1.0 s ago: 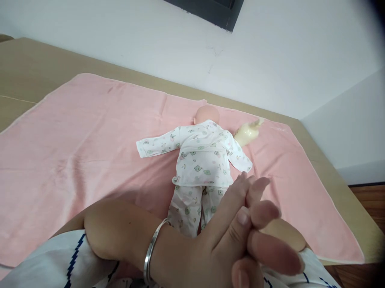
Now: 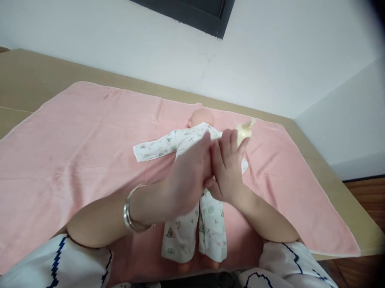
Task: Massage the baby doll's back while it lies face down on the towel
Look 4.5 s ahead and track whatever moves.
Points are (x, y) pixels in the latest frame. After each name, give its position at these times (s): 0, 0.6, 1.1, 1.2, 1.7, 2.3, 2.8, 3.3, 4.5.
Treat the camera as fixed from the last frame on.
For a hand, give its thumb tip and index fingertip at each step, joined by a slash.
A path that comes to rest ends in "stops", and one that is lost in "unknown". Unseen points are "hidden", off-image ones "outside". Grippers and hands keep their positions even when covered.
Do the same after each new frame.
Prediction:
left hand: (210, 127)/(233, 131) (197, 125)/(201, 130) (197, 128)/(200, 132) (196, 128)/(200, 133) (195, 135)/(198, 129) (199, 139)/(197, 130) (201, 141)/(201, 131) (203, 144)/(203, 132) (197, 137)/(197, 132)
right hand: (190, 183)/(198, 141) (203, 145)/(208, 131) (205, 145)/(209, 132) (203, 149)/(200, 137) (205, 147)/(206, 136) (206, 143)/(210, 132) (206, 144)/(207, 131) (211, 139)/(213, 130) (204, 151)/(201, 138)

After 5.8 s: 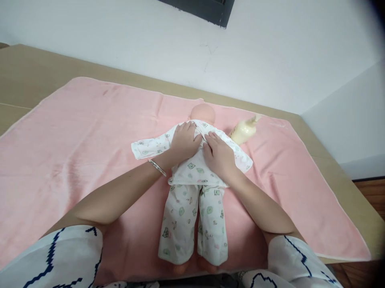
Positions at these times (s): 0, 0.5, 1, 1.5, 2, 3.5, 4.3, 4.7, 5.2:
left hand: (197, 134)/(196, 126) (199, 135)/(198, 126) (203, 142)/(203, 131) (200, 138)/(201, 130) (197, 136)/(196, 128) (200, 137)/(198, 127) stops
right hand: (205, 144)/(203, 135) (207, 140)/(206, 127) (207, 141)/(206, 128) (206, 142)/(205, 132) (206, 147)/(204, 137) unknown

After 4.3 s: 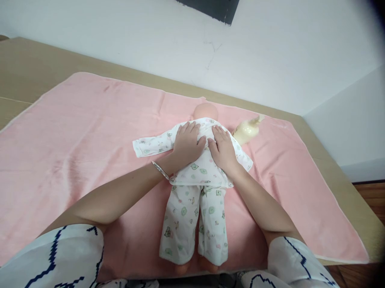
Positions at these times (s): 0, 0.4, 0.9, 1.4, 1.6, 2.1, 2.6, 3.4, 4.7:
left hand: (201, 137)/(200, 126) (201, 137)/(200, 126) (202, 135)/(201, 126) (205, 141)/(204, 138) (200, 137)/(200, 139) (202, 138)/(203, 138) (199, 134)/(202, 125) (201, 134)/(200, 123) (242, 118)/(247, 124)
right hand: (210, 139)/(211, 127) (210, 139)/(211, 127) (212, 138)/(210, 129) (210, 138)/(207, 129) (208, 144)/(206, 133) (209, 141)/(211, 130) (211, 139)/(211, 125) (211, 141)/(206, 128) (258, 123)/(252, 110)

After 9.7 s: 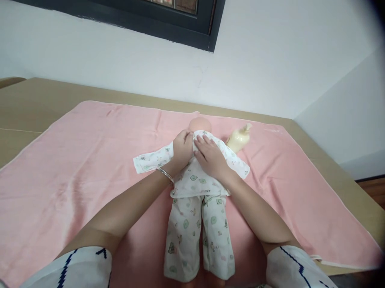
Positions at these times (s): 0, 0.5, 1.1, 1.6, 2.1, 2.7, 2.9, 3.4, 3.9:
left hand: (190, 134)/(195, 136) (189, 134)/(193, 137) (192, 136)/(196, 140) (192, 139)/(196, 139) (200, 145)/(199, 138) (198, 147)/(197, 141) (200, 150)/(199, 142) (195, 148)/(196, 149) (195, 144)/(198, 147)
right hand: (197, 150)/(196, 139) (197, 152)/(195, 140) (202, 150)/(206, 139) (205, 144)/(208, 138) (206, 145)/(206, 139) (205, 150)/(202, 142) (205, 147)/(202, 142) (205, 153)/(203, 146) (206, 156)/(207, 147)

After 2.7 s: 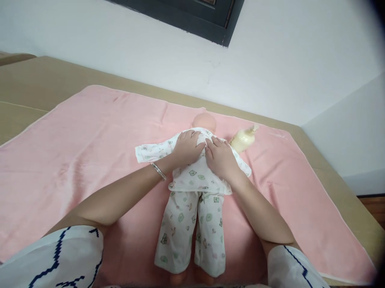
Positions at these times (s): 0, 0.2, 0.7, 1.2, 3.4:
left hand: (201, 143)/(200, 136) (203, 146)/(202, 138) (198, 144)/(199, 145) (199, 140)/(200, 143) unknown
right hand: (208, 147)/(206, 138) (208, 144)/(206, 138) (207, 150)/(206, 143) (208, 153)/(210, 143) (205, 155)/(205, 144)

